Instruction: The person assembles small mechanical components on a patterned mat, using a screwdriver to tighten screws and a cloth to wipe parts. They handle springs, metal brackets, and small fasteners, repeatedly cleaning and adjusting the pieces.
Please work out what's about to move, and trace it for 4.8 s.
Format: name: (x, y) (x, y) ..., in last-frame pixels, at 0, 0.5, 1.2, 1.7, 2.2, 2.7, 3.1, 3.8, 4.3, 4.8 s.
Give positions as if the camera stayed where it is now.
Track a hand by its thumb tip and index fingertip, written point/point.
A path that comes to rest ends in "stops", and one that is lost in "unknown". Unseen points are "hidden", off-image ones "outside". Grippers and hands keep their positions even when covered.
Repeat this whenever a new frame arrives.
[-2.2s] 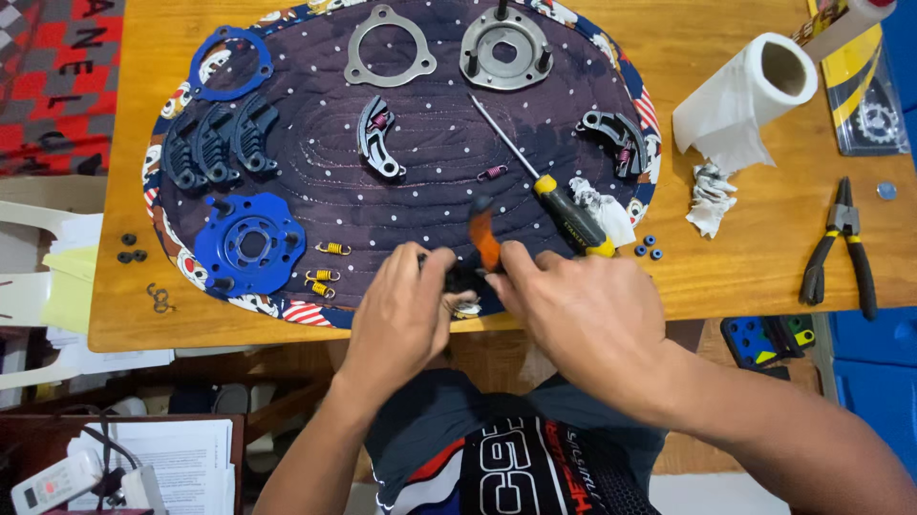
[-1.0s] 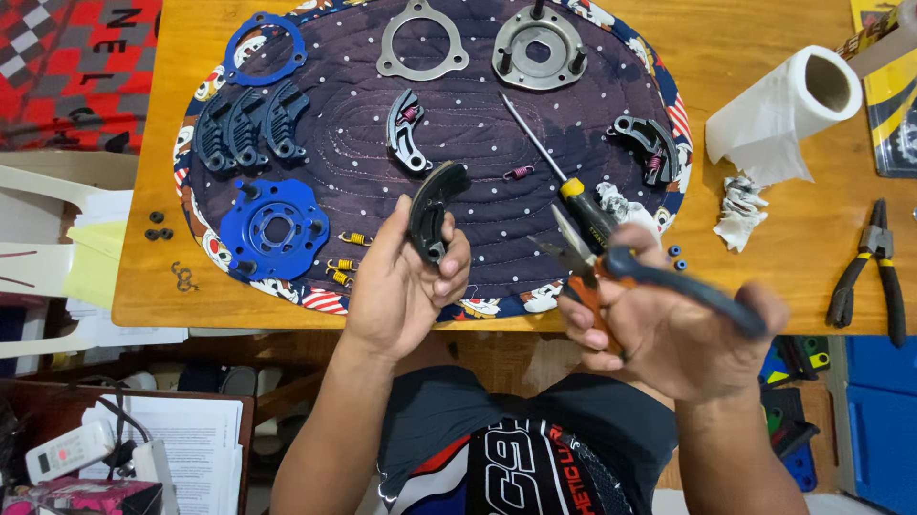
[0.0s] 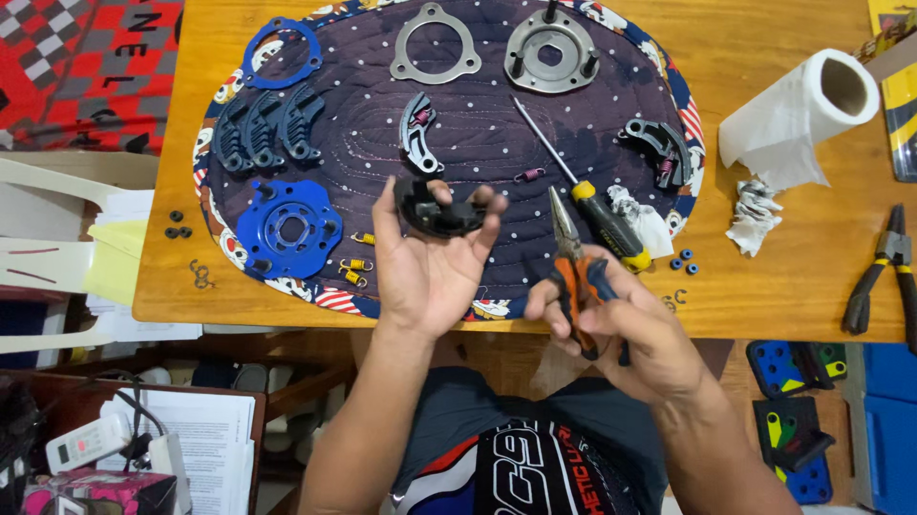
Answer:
orange and black needle-nose pliers: (579, 275) (509, 296) (501, 289) (496, 287) (550, 303) (588, 296) (599, 306) (592, 325) (723, 311) (835, 237)
curved metal clutch shoe: (438, 213) (455, 222) (458, 222) (456, 224) (433, 212) (439, 218) (479, 225) (469, 233) stops
left hand: (388, 183)/(440, 202) (400, 195)/(459, 212) (407, 199)/(462, 213) (410, 200)/(459, 217) (384, 190)/(442, 199) (455, 231)/(448, 210) (479, 232)/(455, 206) (538, 262)/(541, 263) (604, 269)/(605, 234) (662, 308)/(684, 263)
right hand: (589, 319)/(558, 263) (510, 329)/(493, 290) (499, 316)/(497, 298) (494, 317)/(492, 277) (554, 333)/(532, 314) (607, 289)/(562, 289) (622, 303)/(573, 300) (623, 327)/(570, 327) (732, 345)/(703, 301) (806, 260)/(867, 222)

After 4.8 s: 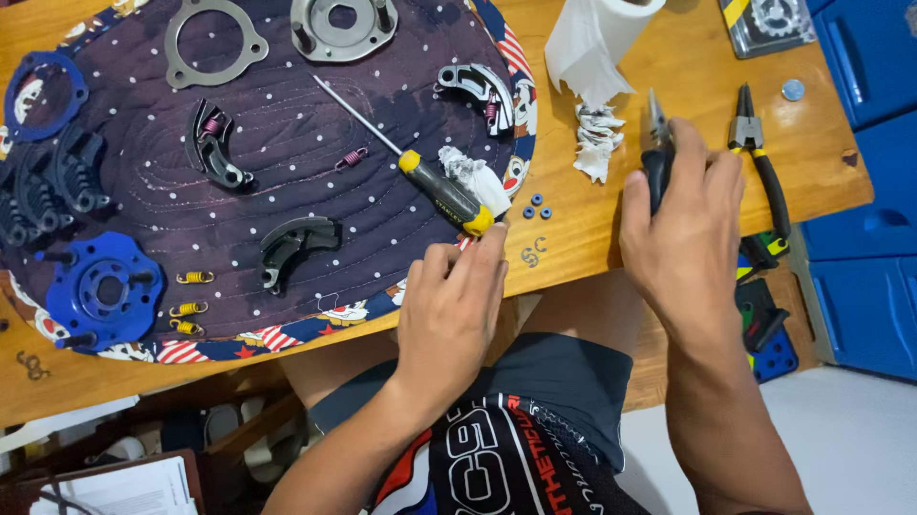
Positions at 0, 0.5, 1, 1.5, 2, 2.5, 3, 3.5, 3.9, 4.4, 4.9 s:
orange and black needle-nose pliers: (658, 150) (649, 137) (610, 160) stops
curved metal clutch shoe: (295, 245) (295, 245) (295, 245) (274, 244) (286, 227) (236, 130) (227, 156) stops
curved metal clutch shoe: (212, 146) (212, 146) (212, 146) (212, 146) (212, 146) (212, 146) (204, 141) (293, 278) (301, 294) stops
yellow and black screwdriver: (410, 162) (410, 162) (410, 162) (410, 162) (410, 162) (410, 162) (403, 173) (416, 144) (486, 348) (497, 347) (479, 346)
small pink spring: (212, 127) (212, 127) (212, 127) (212, 127) (212, 127) (212, 127) (214, 139) (309, 266) (316, 271) (313, 265) (318, 264)
left hand: (503, 272)/(501, 223) (437, 302)/(423, 264) (300, 282)/(244, 229) (277, 269)/(233, 235) (302, 248)/(258, 218) (292, 143)/(243, 149) (226, 155)/(184, 160) (307, 289)/(257, 261) (334, 338)/(271, 280) (340, 347)/(270, 235) (347, 350)/(293, 237)
right hand: (636, 181)/(679, 128) (631, 170)/(658, 126) (540, 178)/(555, 142) (343, 187)/(308, 153) (351, 199)/(330, 167) (362, 122)/(361, 109) (388, 200)/(413, 167) (406, 167)/(415, 154) (492, 369)/(494, 333) (518, 376)/(519, 333) (499, 380)/(496, 322)

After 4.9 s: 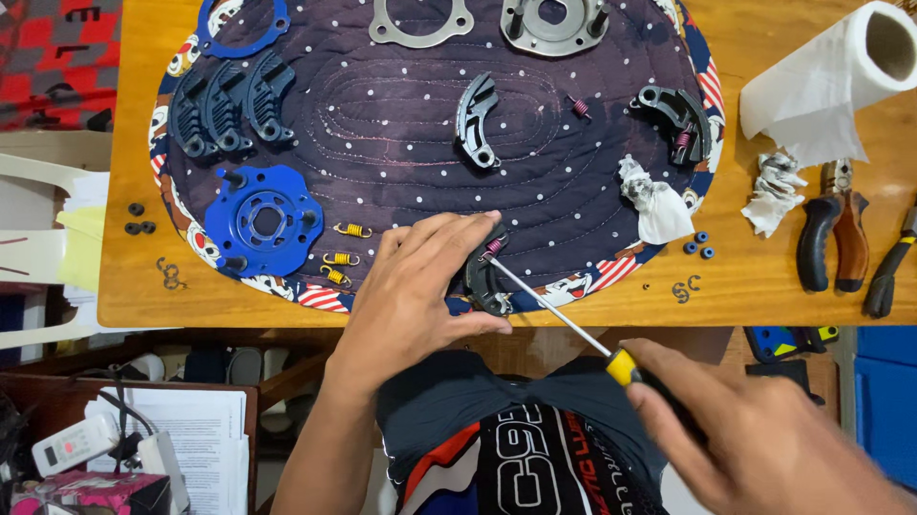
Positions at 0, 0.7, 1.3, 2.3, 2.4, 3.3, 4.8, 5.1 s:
curved metal clutch shoe: (483, 273) (482, 273) (482, 272) (480, 269) (482, 270) (478, 250) (481, 261) (481, 261)
yellow and black screwdriver: (622, 366) (603, 380) (642, 365) (607, 218) stops
small pink spring: (496, 246) (494, 246) (495, 246) (493, 256) (494, 255) (542, 219) stops
left hand: (506, 338)/(493, 215) (504, 334)/(487, 227) (499, 326)/(489, 218) (502, 319)/(466, 235) (503, 320)/(464, 235) (495, 264)/(465, 229) (493, 130)/(446, 112) (473, 142)/(428, 124)
right hand: (643, 406)/(638, 345) (617, 412)/(615, 361) (658, 390)/(651, 338) (511, 265)/(510, 241) (510, 262)/(509, 239) (558, 235)/(560, 215) (651, 138)/(655, 123) (765, 198)/(769, 184)

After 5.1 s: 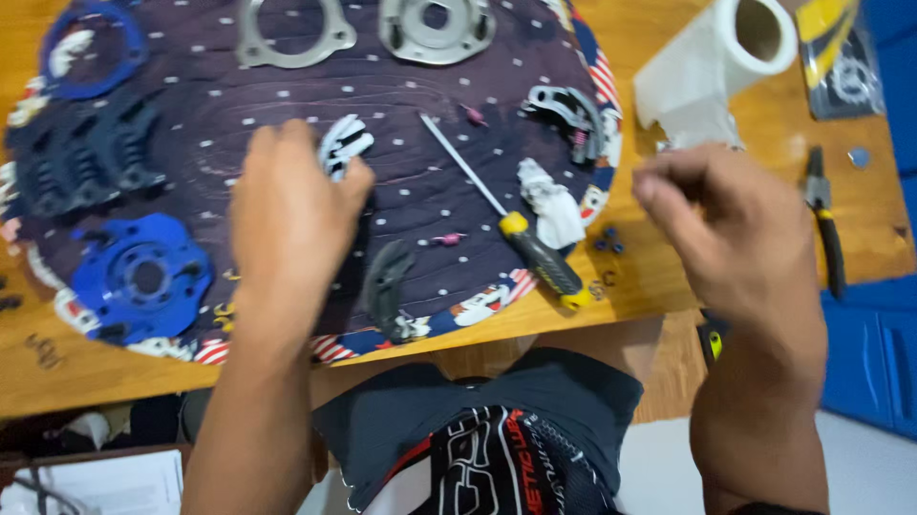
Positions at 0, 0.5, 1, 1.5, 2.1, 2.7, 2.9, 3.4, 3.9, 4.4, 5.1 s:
curved metal clutch shoe: (342, 146) (336, 166) stops
curved metal clutch shoe: (385, 286) (385, 286) (385, 286) (385, 286) (385, 286) (385, 286) (385, 286) (390, 277) (363, 272) (371, 290) (390, 303)
yellow and black screwdriver: (513, 225) (510, 223) (445, 191) (451, 192) (446, 188) (459, 194) stops
crumpled white paper towel: (552, 205) (552, 205) (552, 205) (552, 205) (552, 205) (552, 205) (531, 198) (542, 212) (465, 262) (377, 265) (439, 265)
tiny dark metal pin: hidden hidden hidden hidden (653, 264) hidden hidden hidden (632, 266) stops
left hand: (359, 165)/(307, 151) (539, 303)/(583, 262) (468, 277)/(521, 235) (499, 283)/(534, 238) (500, 287)/(533, 234) (378, 261)/(367, 214) (289, 235)/(268, 207) (380, 284)/(367, 266) (325, 244)/(355, 227) (336, 255)/(383, 243) (362, 249)/(406, 256)
right hand: (648, 194)/(650, 180) (641, 299)/(643, 284) (566, 309)/(573, 290) (670, 264)/(681, 251) (666, 281)/(673, 263) (570, 238)/(580, 192) (526, 219)/(526, 195) (550, 207)/(538, 181) (464, 262)/(461, 231) (385, 311)/(363, 281) (420, 291)/(414, 256)

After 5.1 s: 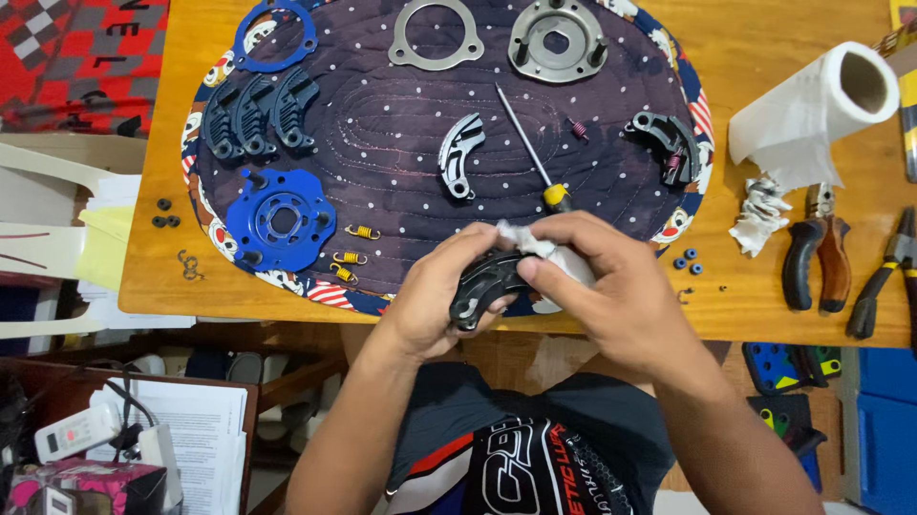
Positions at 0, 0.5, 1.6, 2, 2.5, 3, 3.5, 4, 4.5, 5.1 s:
curved metal clutch shoe: (484, 283) (482, 247) (475, 259) (472, 252) (472, 255) (462, 270) (459, 277) (468, 269) (476, 270) (480, 269)
crumpled white paper towel: (545, 253) (531, 232) (499, 271) (489, 278) (489, 282) (484, 277) (477, 280) (508, 253) (496, 282) (476, 295)
left hand: (479, 227)/(512, 241) (470, 255)/(463, 214) (480, 243)/(467, 210) (481, 244)/(470, 209) (480, 250)/(469, 213) (470, 267)/(455, 236) (462, 276)/(439, 249) (450, 273)/(430, 251) (464, 253)/(444, 253) (470, 264)/(448, 268)
right hand: (532, 269)/(528, 239) (540, 246)/(529, 220) (534, 314)/(506, 265) (516, 294)/(501, 264) (512, 289)/(495, 269) (500, 292)/(500, 268) (495, 302)/(485, 269) (504, 270)/(518, 249) (516, 285)/(507, 264) (505, 303)/(490, 270)

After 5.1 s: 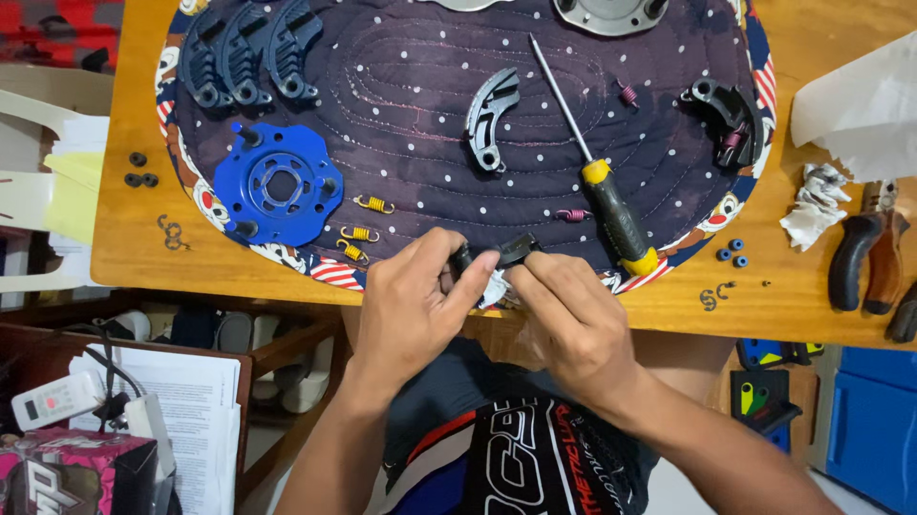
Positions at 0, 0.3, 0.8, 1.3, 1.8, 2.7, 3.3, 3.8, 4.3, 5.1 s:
curved metal clutch shoe: (497, 255) (504, 261) (507, 255) (506, 257) (500, 273) (504, 268) (496, 271) (492, 273) (499, 260) (485, 263)
crumpled white paper towel: (496, 289) (538, 271) (502, 283) (498, 289) (530, 256) (528, 272) (553, 267) (462, 349) (460, 303) (732, 242)
left hand: (492, 257)/(466, 258) (495, 260)/(468, 256) (495, 253)/(468, 256) (494, 254)/(465, 258) (496, 256)/(469, 255) (499, 311)/(486, 276) (486, 311)/(454, 282) (480, 319)/(451, 288) (469, 324)/(456, 289) (477, 284)/(447, 258)
right hand: (529, 301)/(517, 265) (573, 284)/(561, 248) (529, 291)/(521, 270) (511, 298)/(506, 277) (559, 279)/(548, 243) (563, 291)/(554, 255) (571, 281)/(563, 258) (501, 352)/(475, 318) (502, 342)/(482, 291) (746, 252)/(729, 242)

